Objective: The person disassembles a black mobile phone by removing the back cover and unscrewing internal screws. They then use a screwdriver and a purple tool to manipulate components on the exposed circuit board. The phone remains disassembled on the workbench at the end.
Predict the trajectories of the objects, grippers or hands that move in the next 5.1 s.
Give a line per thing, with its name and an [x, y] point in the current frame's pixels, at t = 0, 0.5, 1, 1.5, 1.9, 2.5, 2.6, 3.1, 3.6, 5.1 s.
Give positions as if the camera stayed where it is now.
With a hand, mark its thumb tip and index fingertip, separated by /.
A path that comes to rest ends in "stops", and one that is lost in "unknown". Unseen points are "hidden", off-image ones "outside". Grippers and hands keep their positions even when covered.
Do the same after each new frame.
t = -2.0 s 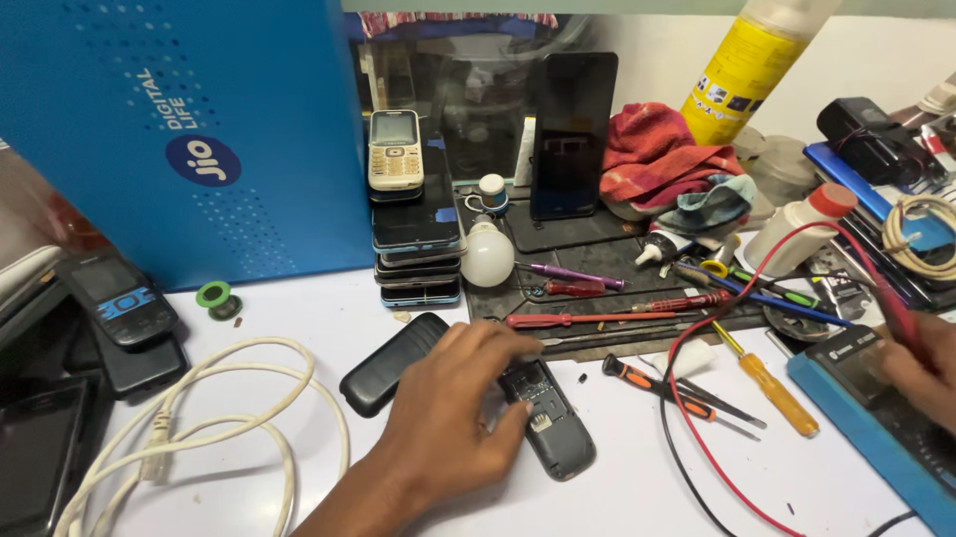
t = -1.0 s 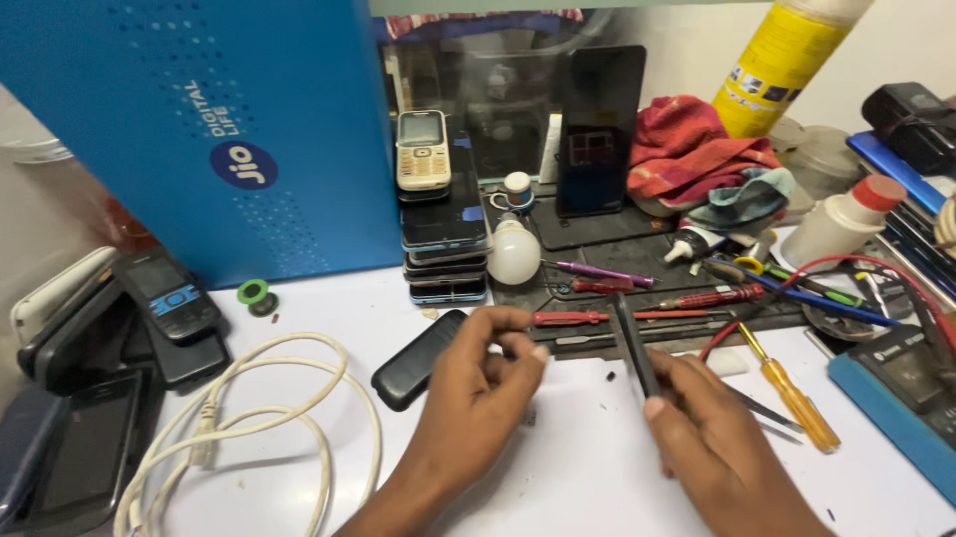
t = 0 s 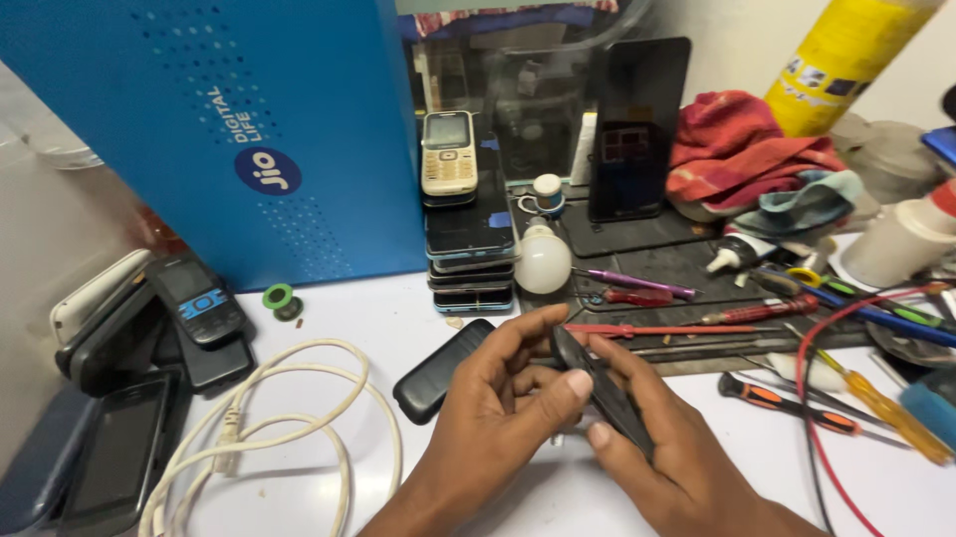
black mobile phone body: [603, 394] [596, 415] [587, 411] [593, 388] [591, 380] [580, 385] [590, 406] [638, 430] [634, 402] [557, 345]
orange and black screwdriver: [792, 406] [792, 406] [792, 406] [792, 406] [792, 406] [792, 406] [792, 406] [792, 406] [792, 406] [751, 377]
left hand: [575, 381]/[569, 318] [537, 391]/[565, 339] [536, 384]/[556, 343] [551, 368]/[567, 318] [575, 371]/[582, 352] [593, 389]/[575, 334] [610, 412]/[594, 346] [641, 461]/[645, 411] [620, 407]/[645, 440] [564, 349]/[581, 349]
right hand: [601, 432]/[596, 350] [597, 451]/[580, 394] [585, 446]/[579, 388] [587, 427]/[588, 363] [626, 398]/[586, 398] [644, 353]/[621, 363] [679, 354]/[657, 338] [691, 409]/[694, 393] [683, 386]/[676, 378] [758, 357]/[755, 334]

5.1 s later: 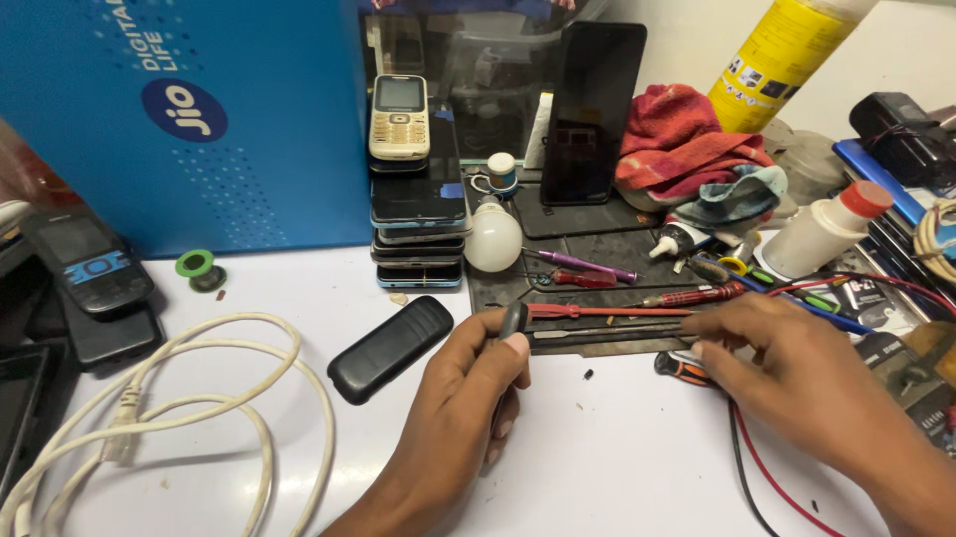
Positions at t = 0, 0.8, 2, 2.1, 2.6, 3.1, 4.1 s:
black mobile phone body: [511, 336] [518, 381] [508, 377] [509, 379] [511, 384] [509, 392] [479, 431]
orange and black screwdriver: [695, 371] [794, 370] [633, 426] [635, 426] [623, 434] [641, 456] [586, 452]
left hand: [518, 340]/[534, 341] [547, 386]/[542, 342] [543, 384]/[505, 311] [542, 387]/[502, 314] [542, 393]/[502, 316] [543, 400]/[508, 341] [506, 356]/[485, 381]
right hand: [699, 354]/[697, 332] [846, 380]/[814, 332] [654, 446]/[632, 416] [642, 446]/[620, 403] [641, 461]/[618, 435] [635, 481]/[609, 425] [618, 505]/[588, 438]

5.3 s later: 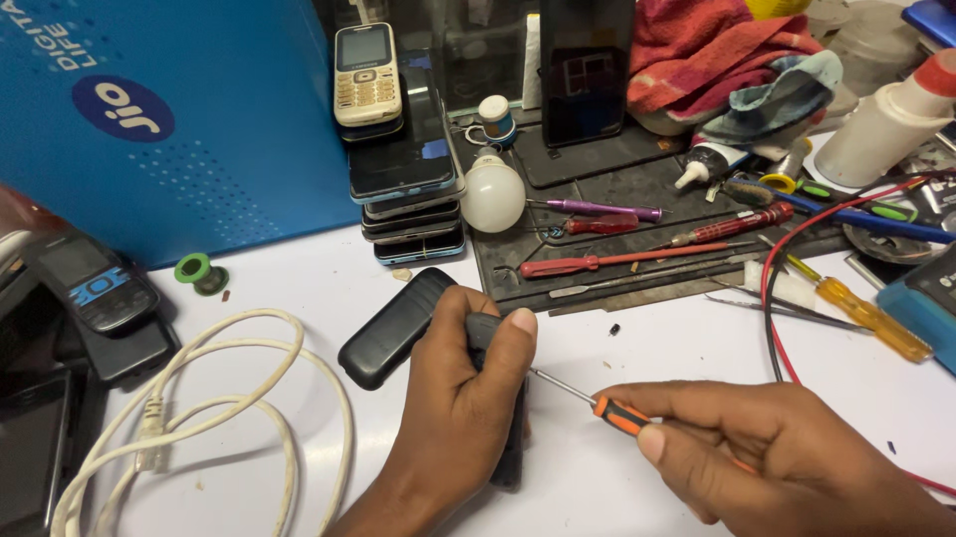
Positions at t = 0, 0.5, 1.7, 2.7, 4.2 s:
black mobile phone body: [508, 400] [508, 399] [501, 376] [519, 390] [504, 381]
orange and black screwdriver: [635, 422] [620, 420] [675, 392] stops
yellow screwdriver: [853, 306] [853, 306] [911, 320] [626, 395] [647, 438]
left hand: [523, 316]/[507, 343] [525, 323]/[505, 343] [549, 359]/[507, 325] [576, 397]/[565, 327] [550, 365]/[529, 361]
right hand: [658, 450]/[636, 424] [664, 470]/[618, 402] [868, 337]/[863, 327] [644, 413]/[614, 397] [619, 445]/[595, 420]

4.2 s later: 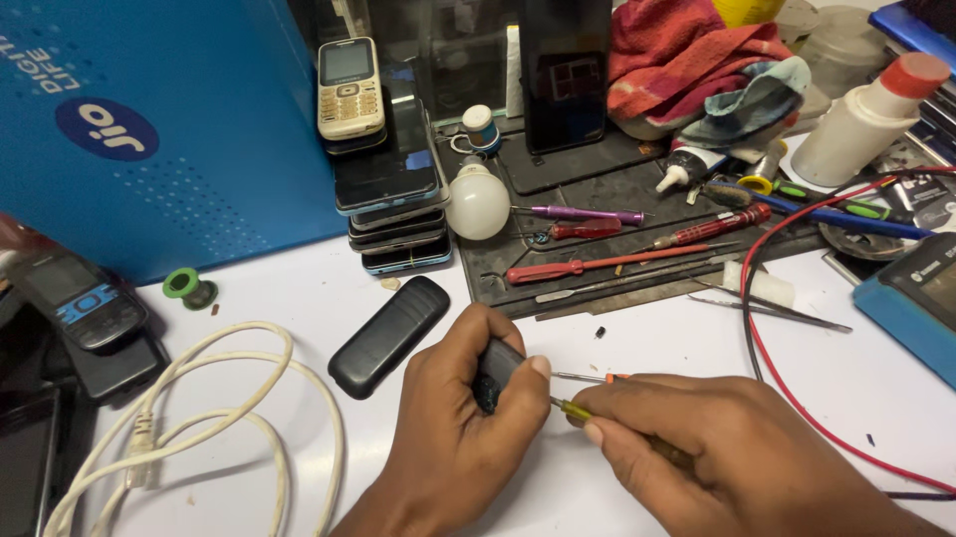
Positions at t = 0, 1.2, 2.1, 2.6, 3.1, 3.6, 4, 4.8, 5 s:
black mobile phone body: [494, 385] [475, 404] [492, 385] [513, 394] [528, 395] [540, 406] stops
yellow screwdriver: [635, 436] [597, 467] [619, 448] [637, 446] [648, 434] [638, 440] [612, 429] [602, 414] [608, 412]
left hand: [540, 368]/[520, 364] [498, 354]/[491, 353] [526, 392]/[519, 346] [553, 415]/[540, 333] [559, 413]/[549, 332] [564, 424]/[562, 332] [565, 418]/[559, 328] [572, 426]/[573, 345] [570, 424]/[570, 344]
right hand: [610, 444]/[587, 420] [564, 465]/[558, 470] [585, 451]/[564, 450] [609, 454]/[587, 439] [618, 451]/[592, 423] [637, 457]/[615, 423] [617, 450]/[600, 419] [651, 473]/[622, 403] [644, 462]/[613, 395]

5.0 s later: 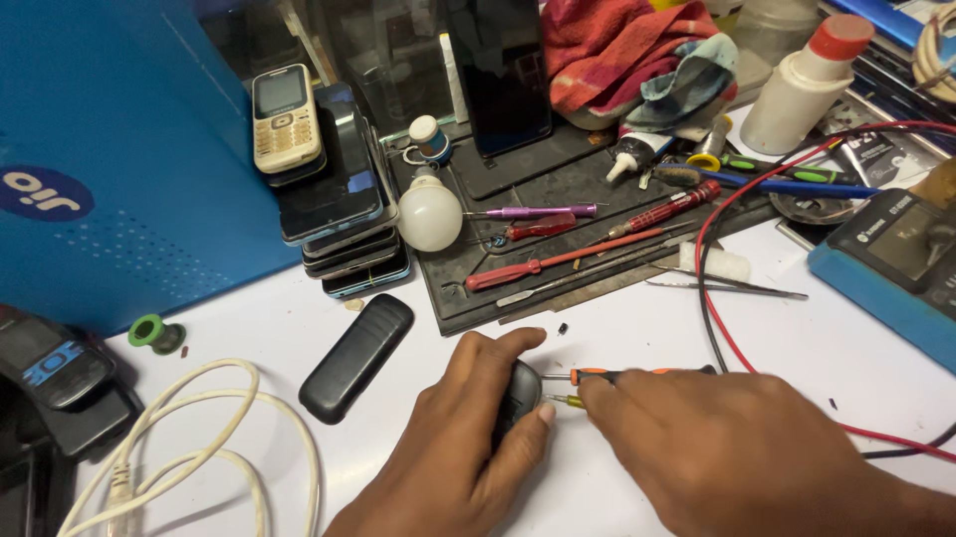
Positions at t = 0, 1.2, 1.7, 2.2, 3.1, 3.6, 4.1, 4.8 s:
black mobile phone body: [515, 403] [508, 401] [499, 396] [493, 404] [483, 429] [487, 431] [482, 422] [486, 414]
yellow screwdriver: [578, 401] [620, 420] [559, 392] [580, 407] [567, 409] [540, 396] [575, 426] [534, 409]
left hand: [545, 418]/[539, 338] [541, 413]/[534, 328] [531, 409]/[527, 328] [531, 413]/[521, 353] [495, 365]/[515, 349] [504, 365]/[518, 356] [496, 350]/[510, 337] [522, 363]/[510, 340]
right hand: [623, 445]/[588, 383] [576, 430]/[557, 435] [607, 436]/[575, 382] [572, 427]/[568, 442] [553, 422]/[568, 440] [599, 441]/[582, 404] [555, 439]/[566, 452] [600, 446]/[574, 400]

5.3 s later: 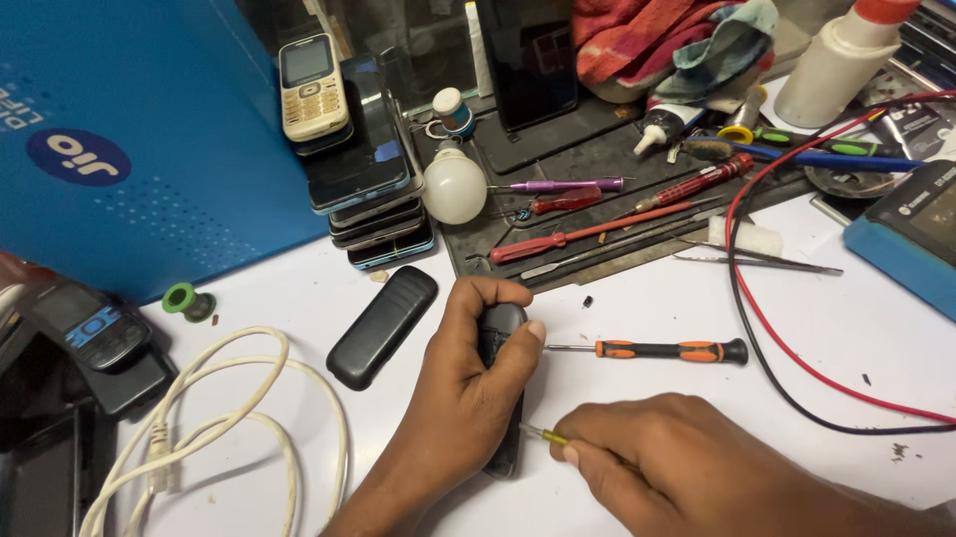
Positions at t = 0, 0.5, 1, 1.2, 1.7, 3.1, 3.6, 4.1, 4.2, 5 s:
black mobile phone body: [505, 385] [505, 384] [500, 377] [500, 374] [501, 373] [506, 310] [509, 320] [507, 321] [508, 320] [492, 310]
yellow screwdriver: [575, 446] [589, 472] [563, 469] [563, 470] [548, 453] [722, 291] stops
left hand: [538, 329]/[526, 305] [535, 324]/[523, 301] [515, 306]/[504, 286] [514, 304]/[502, 286] [504, 295]/[486, 275] [508, 304]/[452, 230] [501, 313]/[459, 245] [492, 299]/[450, 232] [492, 298]/[455, 234] [482, 285]/[463, 240]
right hand: [574, 461]/[578, 469] [578, 479]/[587, 478] [583, 490]/[577, 475] [572, 487]/[569, 484] [598, 506]/[582, 438] [543, 318]/[506, 330] [550, 320]/[516, 333] [548, 317]/[525, 348] [549, 315]/[527, 349] [529, 334]/[506, 311]

